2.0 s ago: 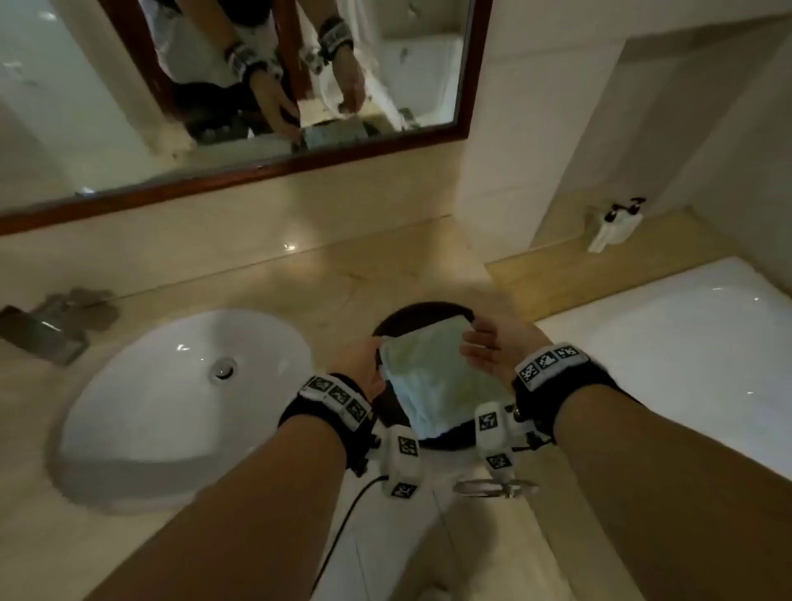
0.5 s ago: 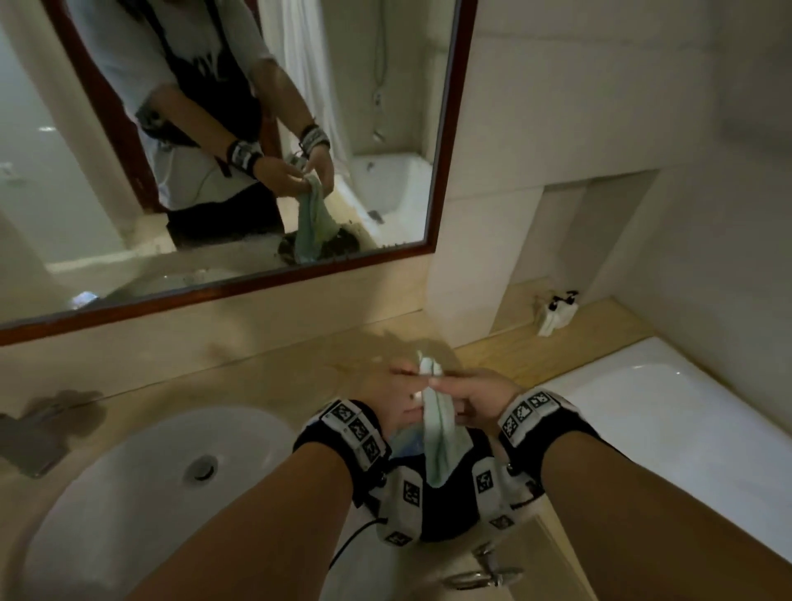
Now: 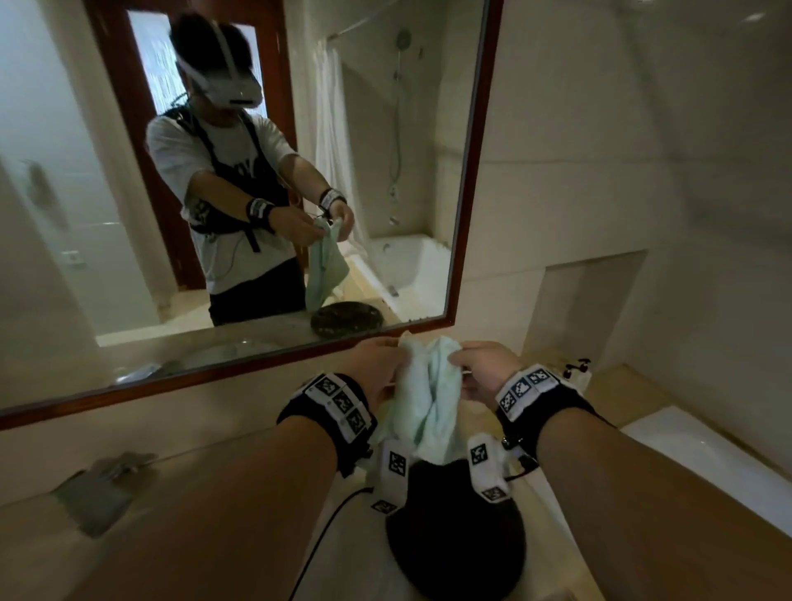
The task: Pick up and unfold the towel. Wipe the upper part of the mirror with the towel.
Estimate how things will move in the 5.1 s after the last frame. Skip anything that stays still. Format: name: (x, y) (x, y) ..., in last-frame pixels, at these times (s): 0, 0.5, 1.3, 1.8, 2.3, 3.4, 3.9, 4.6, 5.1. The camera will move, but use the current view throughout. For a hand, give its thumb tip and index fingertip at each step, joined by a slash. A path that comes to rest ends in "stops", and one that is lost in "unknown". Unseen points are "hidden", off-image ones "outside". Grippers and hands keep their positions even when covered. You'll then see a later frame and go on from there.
light green towel with blue pattern: (428, 397) (386, 389) (373, 399) (367, 384) (372, 400) (339, 373) (360, 317) (427, 267) (401, 266)
left hand: (412, 355)/(420, 349) (359, 311)/(362, 306) (353, 297)/(341, 291) (320, 303)/(332, 292) (367, 316)/(358, 331) (361, 243)/(350, 263) (283, 87)/(291, 111) (338, 228)/(345, 235) (400, 182)/(406, 197)
right hand: (453, 365)/(442, 358) (421, 371)/(421, 352) (367, 315)/(371, 327) (379, 303)/(379, 311) (402, 304)/(393, 318) (362, 323)/(358, 314) (400, 330)/(419, 339) (439, 179)/(418, 158) (474, 131)/(481, 108)

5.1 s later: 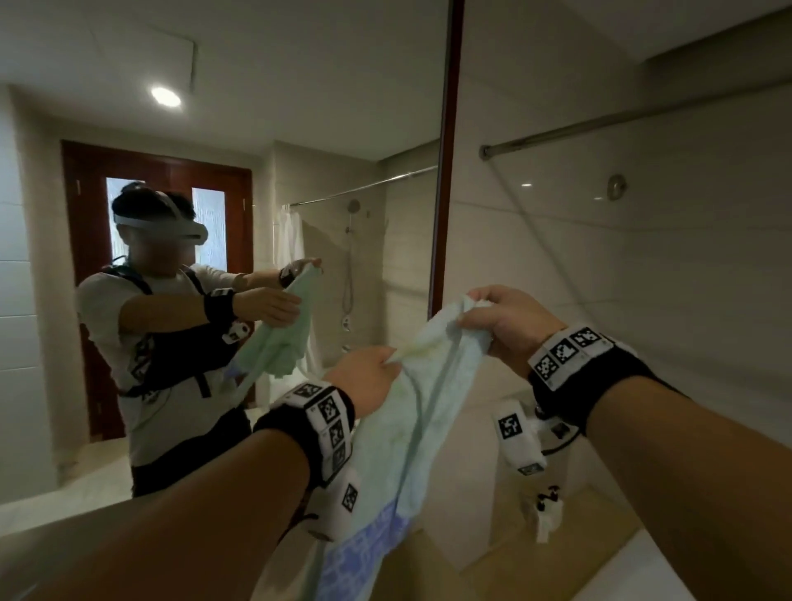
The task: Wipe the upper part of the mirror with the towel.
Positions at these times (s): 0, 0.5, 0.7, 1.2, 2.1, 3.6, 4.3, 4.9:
light green towel with blue pattern: (406, 434) (458, 346) (491, 335) (513, 303) (482, 251) (432, 190) (432, 203) (424, 215)
left hand: (399, 359)/(401, 367) (430, 272)/(436, 292) (464, 249)/(454, 265) (484, 221)/(481, 217) (474, 177)/(479, 184) (434, 114)/(425, 102) (431, 122)/(433, 94) (423, 147)/(432, 102)
right hand: (459, 325)/(461, 308) (512, 264)/(503, 266) (527, 247)/(514, 249) (538, 225)/(519, 232) (495, 155)/(497, 130) (447, 116)/(455, 82) (430, 133)/(439, 94) (435, 127)/(435, 101)

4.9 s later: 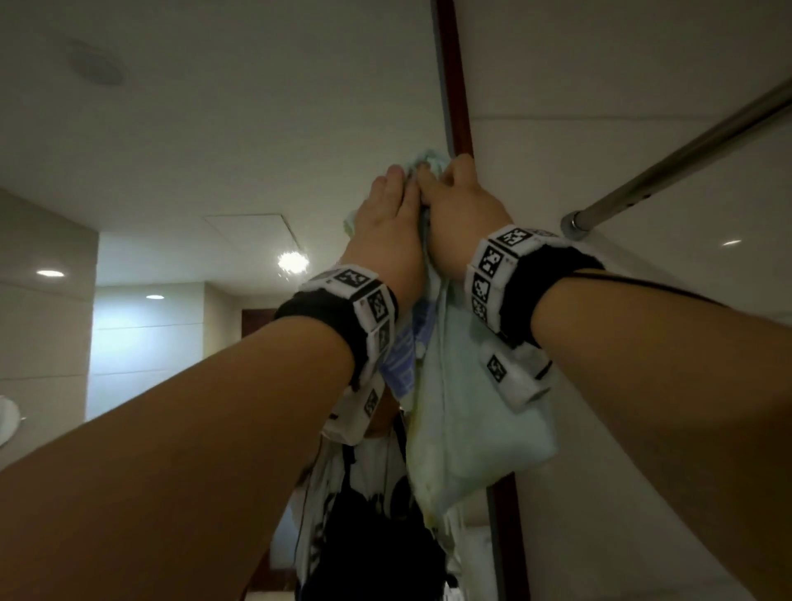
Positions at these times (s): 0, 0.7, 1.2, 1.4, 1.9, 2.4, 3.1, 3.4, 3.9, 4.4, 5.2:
light green towel with blue pattern: (452, 372) (441, 338) (438, 270) (445, 297) (461, 462) outside (437, 440) (455, 453) outside outside (462, 539)
left hand: (419, 249)/(412, 170) (421, 217)/(413, 148) (412, 148)/(403, 74) (420, 173)/(404, 99) (444, 319)/(423, 255) (462, 550)/(440, 474) (392, 307)/(410, 240) (424, 326)/(417, 262) (462, 580)/(447, 487) (467, 562)/(429, 451) (428, 388)/(423, 347)
right hand: (428, 209)/(422, 167) (431, 180)/(430, 143) (418, 133)/(420, 100) (427, 132)/(432, 101) (439, 295)/(445, 246) (465, 535)/(462, 477) (431, 291)/(427, 236) (440, 299)/(430, 258) (462, 541)/(456, 479) (444, 515)/(453, 442) (441, 372)/(453, 313)

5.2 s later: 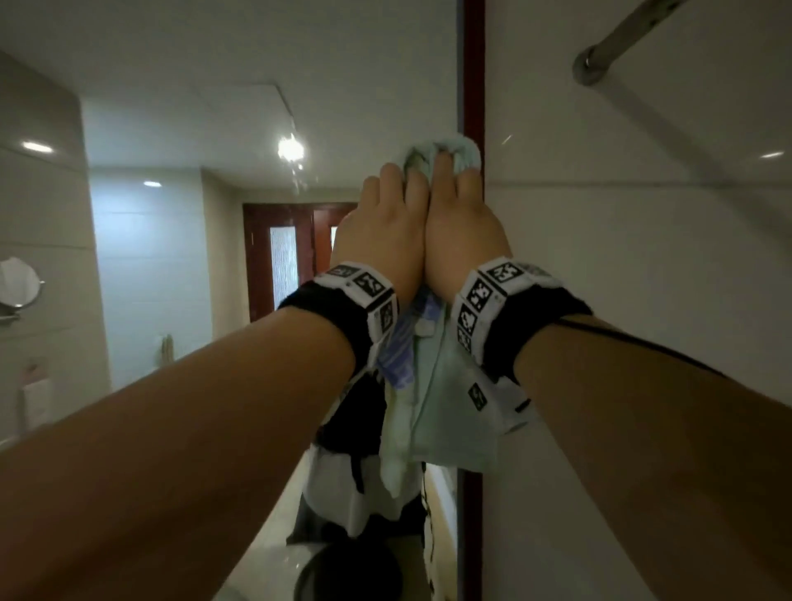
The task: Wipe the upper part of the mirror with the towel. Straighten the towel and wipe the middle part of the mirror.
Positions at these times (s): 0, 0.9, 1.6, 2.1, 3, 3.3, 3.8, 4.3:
light green towel with blue pattern: (431, 353) (428, 575) (434, 487) outside outside outside outside outside
left hand: (412, 223)/(411, 187) outside/(418, 555) (400, 396)/(395, 412) (421, 565)/(420, 595) outside (367, 510)/(393, 510) (415, 575)/outside outside
right hand: (425, 206)/(443, 146) (420, 591)/(433, 543) (436, 378)/(417, 358) (434, 555)/(424, 533) outside (451, 539)/(432, 508) (461, 593)/(445, 562) outside

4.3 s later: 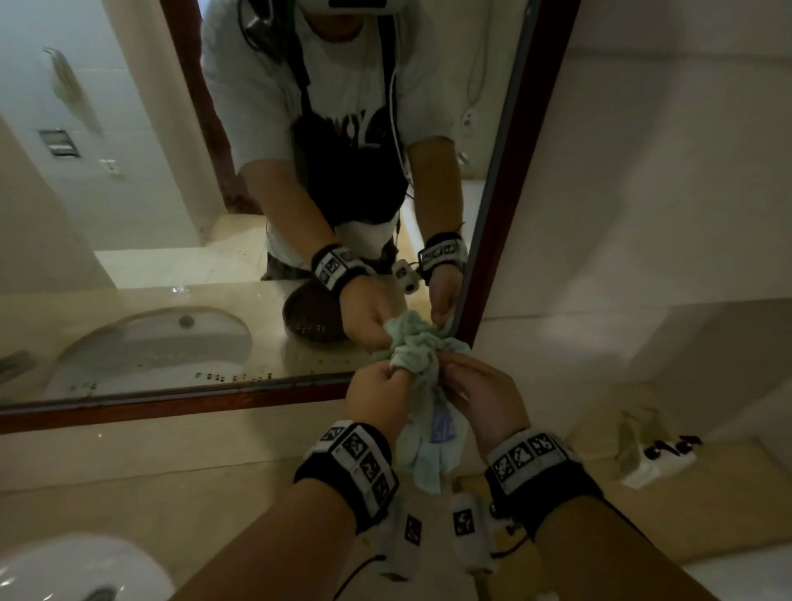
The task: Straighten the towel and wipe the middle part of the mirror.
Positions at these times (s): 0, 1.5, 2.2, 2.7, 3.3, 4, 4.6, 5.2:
light green towel with blue pattern: (429, 409) (418, 403) (375, 476) (381, 470) (408, 489) (255, 391) (47, 421) (86, 387)
left hand: (405, 361)/(405, 394) (401, 354)/(412, 353) (248, 389)/(250, 394) (318, 379)/(382, 432) (381, 473)/(376, 489) (256, 382)/(255, 373) (21, 376)/(26, 392) (37, 365)/(62, 350)
right hand: (445, 365)/(431, 355) (429, 373)/(413, 359) (473, 505)/(479, 515) (404, 550)/(412, 475) (418, 410)/(415, 396) (260, 367)/(243, 364) (33, 429)/(21, 390) (142, 401)/(120, 406)

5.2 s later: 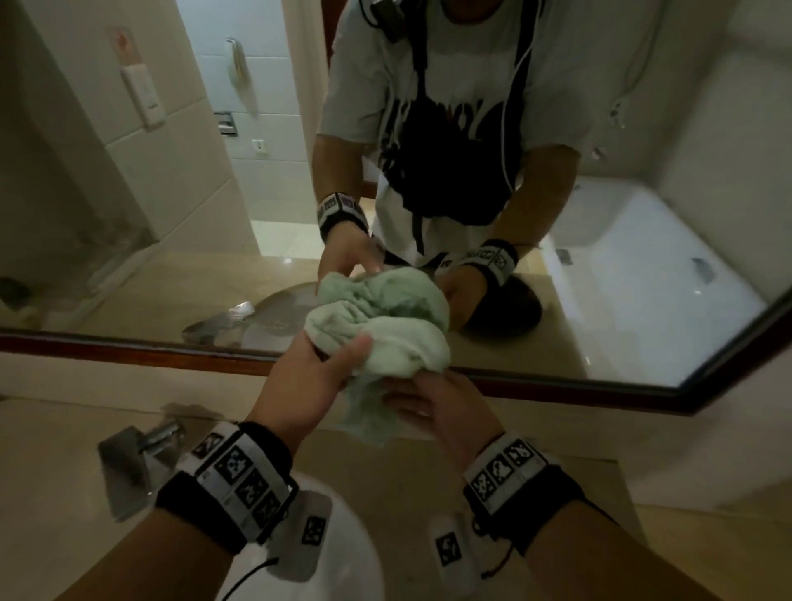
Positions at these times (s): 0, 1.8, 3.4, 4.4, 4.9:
light green towel with blue pattern: (377, 353) (106, 346) (2, 327) (26, 331) (56, 332)
left hand: (363, 329)/(365, 317) (100, 324)/(127, 321) outside/(6, 303) outside/(21, 323) (37, 321)/(52, 309)
right hand: (409, 373)/(390, 374) (79, 324)/(116, 342) outside/(9, 335) (41, 321)/(29, 339) (55, 315)/(98, 331)

